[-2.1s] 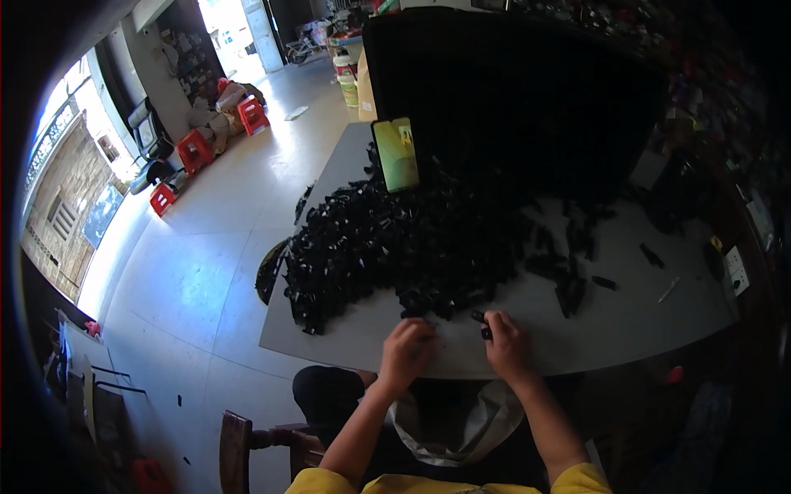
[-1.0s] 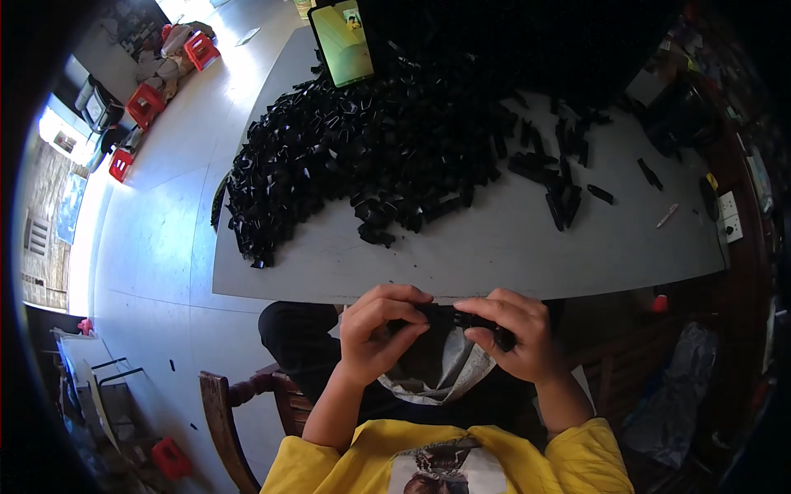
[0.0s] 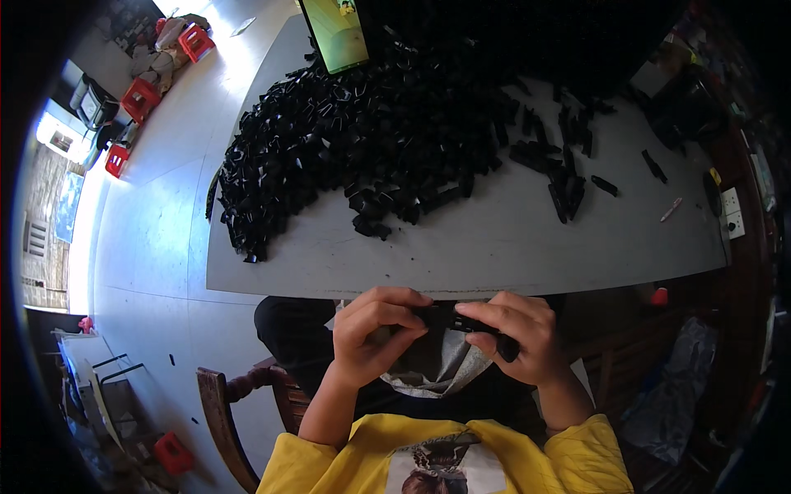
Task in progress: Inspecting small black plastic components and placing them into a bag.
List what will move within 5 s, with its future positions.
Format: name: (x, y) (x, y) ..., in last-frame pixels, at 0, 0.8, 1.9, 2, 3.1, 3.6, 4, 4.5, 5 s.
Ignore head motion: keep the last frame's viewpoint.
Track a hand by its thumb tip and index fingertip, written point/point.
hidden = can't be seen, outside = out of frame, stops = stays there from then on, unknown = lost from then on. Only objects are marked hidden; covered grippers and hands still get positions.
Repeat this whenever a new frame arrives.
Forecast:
bunch of long black plastic parts: (472, 325) (451, 389) (457, 237) (458, 238) (472, 278) (481, 296) (483, 320) (446, 348) (454, 323)
small black plastic cap: hidden hidden (409, 250) (407, 250) (432, 262) (443, 282) (446, 308) hidden hidden
left hand: (423, 329)/(414, 326) (420, 358)/(463, 368) (397, 264)/(404, 252) (397, 264)/(404, 251) (418, 269)/(416, 260) (438, 295)/(436, 284) (440, 319)/(442, 312) (418, 335)/(448, 342) (407, 278)/(401, 277)
right hand: (462, 338)/(461, 304) (432, 386)/(418, 358) (466, 239)/(465, 224) (470, 242)/(467, 226) (475, 286)/(469, 261) (486, 304)/(479, 274) (493, 330)/(479, 296) (460, 362)/(444, 343) (455, 324)/(449, 312)

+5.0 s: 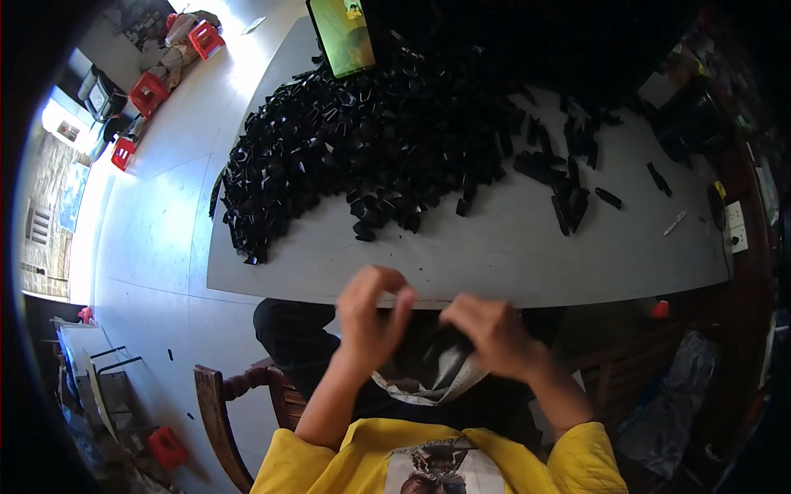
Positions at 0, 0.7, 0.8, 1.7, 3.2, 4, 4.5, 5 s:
bunch of long black plastic parts: (452, 333) (544, 225) (550, 226) (493, 259) (480, 254) (482, 253) (477, 258) (466, 259)
small black plastic cap: (363, 232) (363, 232) (371, 233) (366, 250) hidden hidden hidden hidden
left hand: (406, 287)/(400, 286) (373, 237)/(358, 240) (374, 243)/(361, 246) (373, 250)/(361, 240) outside/(426, 486) outside outside/(432, 469) outside/(424, 478)
right hand: (453, 335)/(447, 323) (544, 233)/(561, 231) (539, 232)/(550, 218) (493, 267)/(492, 244) (464, 257)/(474, 242) (466, 257)/(475, 242) (461, 261)/(471, 244) (451, 261)/(463, 246)

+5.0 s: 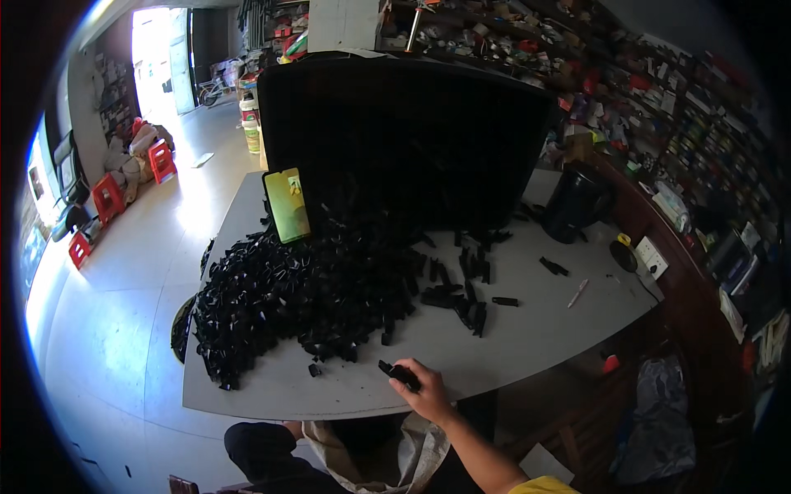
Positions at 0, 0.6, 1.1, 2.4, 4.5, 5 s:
bunch of long black plastic parts: (400, 375) (411, 374) (405, 379) (387, 446) hidden hidden
long black plastic part: hidden hidden hidden hidden (428, 349) (399, 420)
small black plastic cap: (315, 369) (315, 369) (315, 369) (315, 369) (359, 405) (379, 415)
left hand: outside outside/(423, 493) outside (378, 463)/(353, 402) (356, 422)/(355, 414) (376, 434)/(372, 425)
right hand: (389, 379)/(396, 367) (401, 378)/(407, 364) (397, 383)/(403, 369) (419, 459)/(395, 436) (431, 360)/(426, 347) (410, 430)/(405, 419)

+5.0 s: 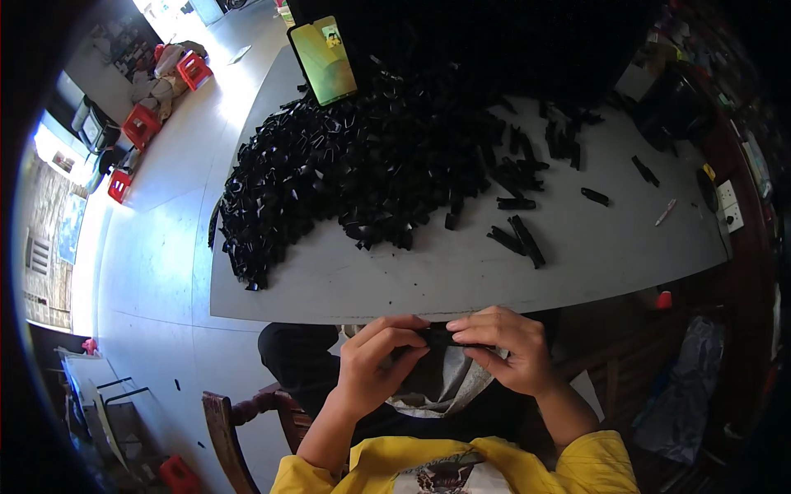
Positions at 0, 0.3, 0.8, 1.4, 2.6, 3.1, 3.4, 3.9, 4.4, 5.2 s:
long black plastic part: (450, 336) (452, 339) (501, 293) (545, 246) (458, 335) (457, 348) (470, 322) (485, 289) (496, 271) (505, 333)
long black plastic part: (506, 241) (506, 241) (506, 241) (506, 241) (506, 241) (506, 241) (506, 241) (506, 241) (492, 257) (453, 307)
small black plastic cap: hidden hidden hidden (362, 237) (403, 322) (428, 344) hidden hidden hidden hidden
left hand: (420, 348)/(416, 340) (422, 353)/(422, 347) (428, 384)/(461, 403) (367, 239)/(353, 234) (403, 337)/(393, 329) (421, 358)/(412, 351) (428, 376)/(462, 390) (368, 254)/(374, 232) (370, 241)/(377, 223) (402, 319)/(406, 313)
right hand: (462, 351)/(459, 337) (463, 356)/(458, 340) (427, 414)/(424, 399) (528, 240)/(539, 236) (459, 345)/(454, 322) (460, 363)/(452, 339) (439, 399)/(430, 381) (487, 301)/(487, 279) (480, 262)/(484, 246) (463, 322)/(462, 298)

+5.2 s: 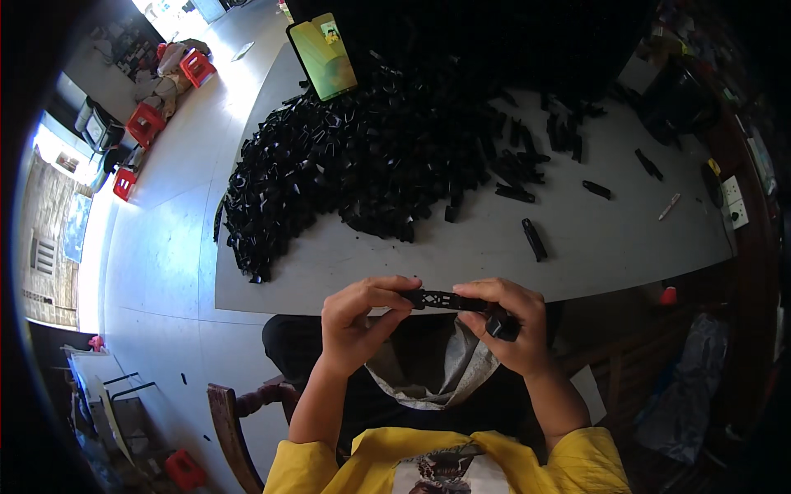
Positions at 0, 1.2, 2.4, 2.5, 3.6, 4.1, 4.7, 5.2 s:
long black plastic part: (502, 326) (480, 410) (459, 409) (458, 409) hidden hidden (541, 262) (525, 283)
long black plastic part: (447, 300) (426, 382) (416, 396) (415, 398) (422, 409) hidden hidden hidden
long black plastic part: (534, 240) (534, 240) (534, 240) (534, 240) (534, 240) (534, 240) (536, 237) (520, 265)
left hand: (401, 312)/(404, 306) (368, 330)/(419, 358) (388, 336)/(425, 358) (387, 336)/(423, 358) (402, 353)/(427, 368) (412, 370)/(433, 383) (397, 269)/(401, 259) (410, 261)/(406, 253)
right hand: (461, 315)/(459, 291) (433, 392)/(424, 373) (429, 395)/(423, 368) (428, 396)/(421, 368) (429, 402)/(422, 387) (426, 412)/(406, 386) (545, 264)/(545, 234) (512, 278)/(525, 264)

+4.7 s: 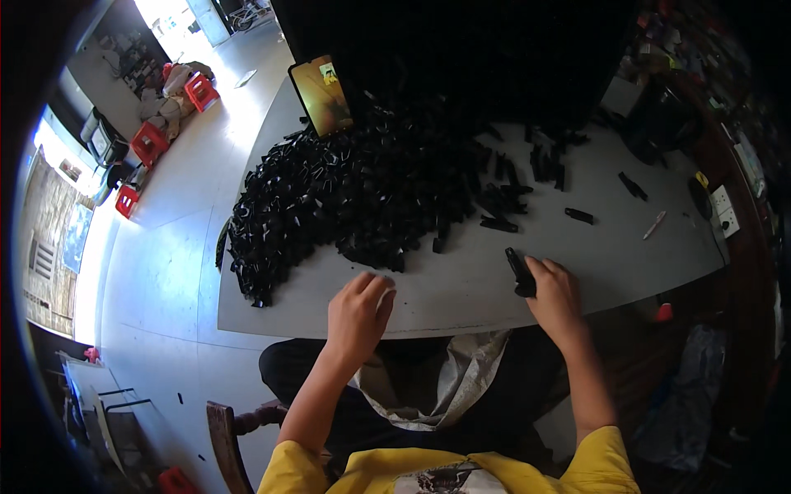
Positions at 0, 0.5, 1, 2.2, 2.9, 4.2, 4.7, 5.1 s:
long black plastic part: (525, 287) (509, 307) (478, 356) hidden (490, 282) (491, 373) (490, 386) (490, 384)
long black plastic part: (515, 263) (496, 293) (460, 332) hidden hidden hidden hidden hidden
long black plastic part: (499, 225) (499, 225) (499, 225) (499, 225) (496, 253) (449, 342) stops
small black plastic cap: hidden (403, 278) (415, 322) hidden hidden hidden hidden hidden
left hand: (388, 297)/(391, 288) (401, 289)/(397, 282) (415, 336)/(411, 325) (423, 349)/(452, 356) (434, 281)/(435, 272) (427, 361)/(425, 331) (430, 364)/(421, 333) (428, 364)/(419, 334)
right hand: (529, 289)/(528, 260) (496, 302)/(508, 289) (464, 349)/(464, 322) (431, 379)/(421, 370) (477, 287)/(489, 268) (471, 371)/(458, 334) (468, 374)/(463, 341) (465, 372)/(462, 339)

